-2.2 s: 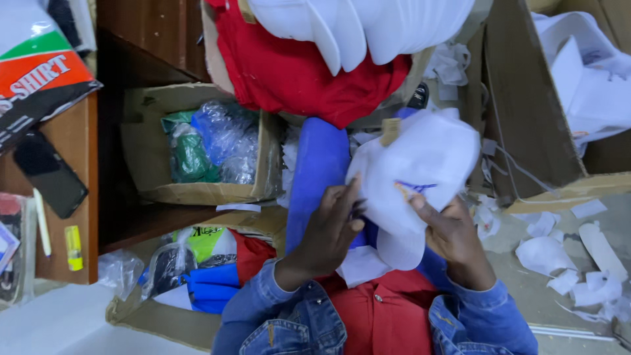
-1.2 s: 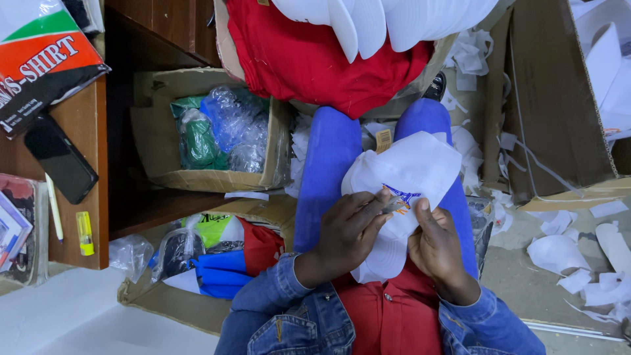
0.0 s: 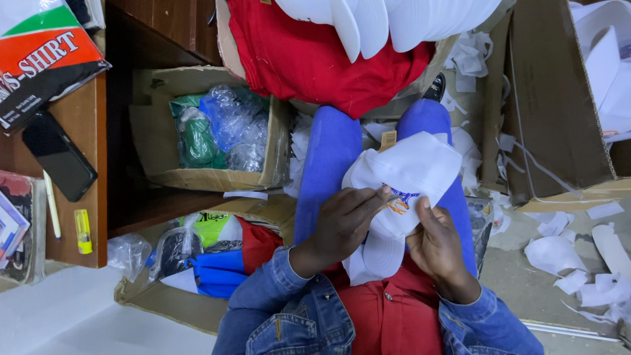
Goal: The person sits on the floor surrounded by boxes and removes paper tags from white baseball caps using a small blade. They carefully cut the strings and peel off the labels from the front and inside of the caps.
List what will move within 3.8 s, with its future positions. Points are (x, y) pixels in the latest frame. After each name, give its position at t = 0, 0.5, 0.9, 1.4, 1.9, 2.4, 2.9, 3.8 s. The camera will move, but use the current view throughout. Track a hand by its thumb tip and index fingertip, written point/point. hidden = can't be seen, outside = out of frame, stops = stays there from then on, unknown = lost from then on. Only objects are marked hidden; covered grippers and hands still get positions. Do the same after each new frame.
left hand: (382, 203)/(388, 180) (390, 246)/(410, 234) (380, 212)/(370, 173) (381, 215)/(384, 190) (384, 212)/(387, 189) (376, 209)/(379, 187) (376, 208)/(379, 189) (348, 200)/(349, 174)

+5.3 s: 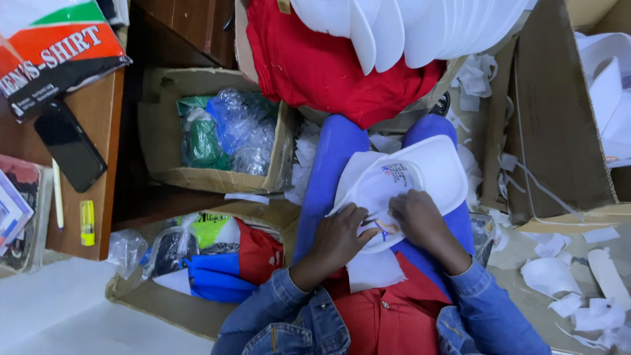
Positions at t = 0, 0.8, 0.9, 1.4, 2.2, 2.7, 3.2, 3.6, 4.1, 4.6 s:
white baseball cap: (399, 187) (398, 180) (395, 180) (393, 180) (396, 178) (394, 177) (401, 167) (395, 169) (401, 170) (463, 151)
long white backing paper strip: hidden hidden hidden hidden hidden hidden hidden hidden (373, 211) (413, 271)
left hand: (377, 230)/(363, 219) (369, 214)/(369, 212) (363, 207)/(363, 208) (368, 204)/(366, 206) (370, 199)/(372, 203) (386, 223)/(381, 222) (375, 203)/(372, 193) (375, 197)/(378, 202) (378, 225)/(377, 219) (374, 265)/(376, 261)
right hand: (393, 211)/(392, 209) (383, 204)/(384, 194) (380, 200)/(378, 193) (380, 196)/(377, 196) (379, 201)/(378, 198) (384, 197)/(381, 195) (381, 187)/(381, 187) (384, 186)/(382, 189) (392, 184)/(391, 183) (418, 170)/(417, 169)

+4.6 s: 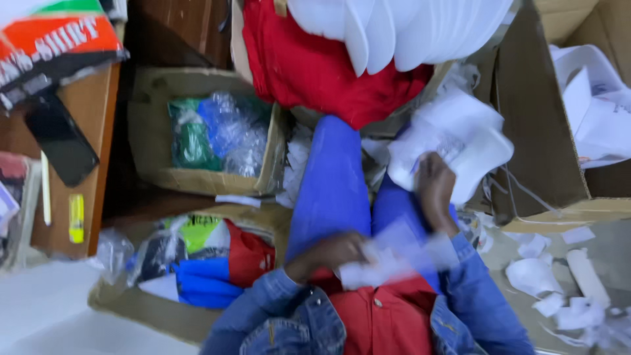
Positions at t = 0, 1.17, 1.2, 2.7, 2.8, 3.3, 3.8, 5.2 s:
white baseball cap: (449, 143) (397, 151) (396, 151) (400, 178) (400, 174) outside (606, 23) (606, 23)
white baseball cap: (325, 20) (325, 20) (325, 20) (325, 20) (325, 20) (325, 20) (325, 20) (263, 11)
small metal thread snips: hidden (375, 183) (376, 183) hidden hidden hidden hidden (328, 152)
long white backing paper strip: (404, 251) (451, 246) stops
small white paper scrap: hidden hidden hidden (359, 173) (336, 162) (353, 149) hidden hidden
left hand: (366, 251)/(368, 249) (403, 185)/(394, 185) (403, 187)/(396, 184) (369, 170)/(365, 169) (348, 150)/(341, 146) (348, 145)/(348, 136) (345, 132)/(347, 132) (306, 120)/(315, 103)
right hand: (406, 161)/(406, 161) (405, 183)/(414, 177) (407, 183)/(413, 180) (409, 194)/(407, 195) (416, 193)/(413, 194) (614, 134)/(610, 119) (474, 154)/(468, 154) (388, 179)/(388, 162)

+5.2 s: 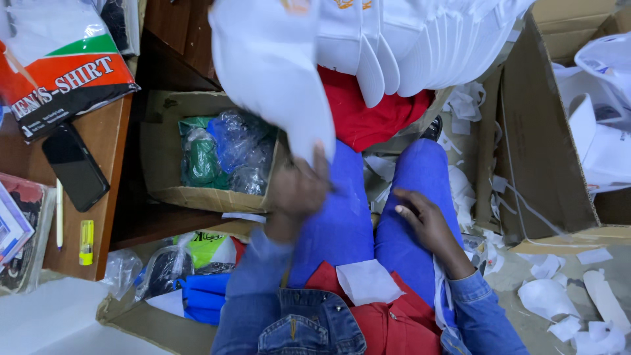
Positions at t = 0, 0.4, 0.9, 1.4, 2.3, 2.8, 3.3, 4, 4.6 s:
white baseball cap: (271, 64) (374, 201) (394, 218) (414, 223) stops
small metal thread snips: (331, 188) (351, 209) (375, 233) (398, 242) (406, 243) (405, 244) (397, 237) (396, 238) (396, 246)
left hand: (311, 157)/(319, 142) (323, 178)/(334, 169) (377, 243)/(374, 205) (393, 257)/(392, 234) (401, 253)/(401, 238) (400, 254)/(401, 238) (392, 245)/(394, 232) (394, 244)/(397, 231) (387, 256)/(389, 245)
right hand: (393, 211)/(393, 194) (386, 231)/(383, 219) (408, 220)/(399, 218) (421, 228)/(410, 222) (433, 228)/(405, 228) (438, 226)/(403, 227) (424, 234)/(405, 229) (425, 240)/(408, 235) (418, 233)/(410, 229)

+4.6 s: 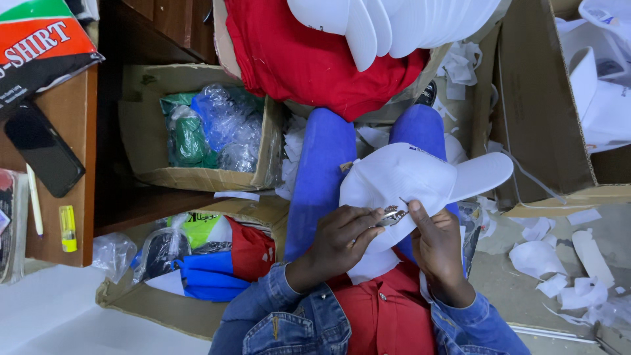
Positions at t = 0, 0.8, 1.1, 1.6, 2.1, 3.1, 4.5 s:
white baseball cap: (406, 189) (404, 191) (406, 191) (408, 191) (404, 194) (405, 197) (404, 153)
small metal thread snips: (390, 217) (386, 216) (386, 223) (372, 212) (380, 212) (389, 218) (402, 238)
left hand: (381, 227)/(384, 215) (382, 223)/(384, 214) (381, 230)/(385, 217) (373, 220)/(387, 215) (380, 220)/(384, 218) (381, 221)/(388, 216) (405, 228)/(408, 224)
right hand: (413, 202)/(405, 198) (411, 208)/(406, 208) (423, 206)/(416, 208) (416, 201)/(411, 207) (410, 199)/(407, 208) (406, 199)/(401, 210) (412, 180)/(405, 186)

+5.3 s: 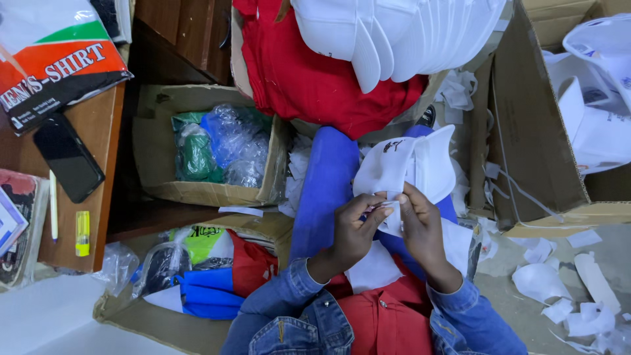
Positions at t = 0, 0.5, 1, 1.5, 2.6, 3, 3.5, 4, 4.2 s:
white baseball cap: (404, 176) (408, 173) (401, 175) (402, 169) (386, 209) (361, 175) (323, 165) (329, 143) (327, 162)
small metal thread snips: (373, 208) (361, 205) (358, 205) (347, 191) (344, 154) hidden hidden hidden hidden
left hand: (391, 206)/(388, 201) (383, 202)/(375, 205) (378, 206)/(369, 209) (369, 198)/(360, 200) (349, 153)/(366, 124) (318, 169)/(324, 165) (289, 164)/(292, 162) (294, 155)/(297, 155) (293, 170)/(296, 168)
right hand: (399, 193)/(387, 177) (395, 208)/(384, 188) (388, 210)/(378, 202) (370, 213)/(367, 188) (443, 205)/(425, 221) (417, 129)/(394, 136) (349, 193)/(364, 168) (348, 186)/(355, 177) (353, 198)/(356, 197)

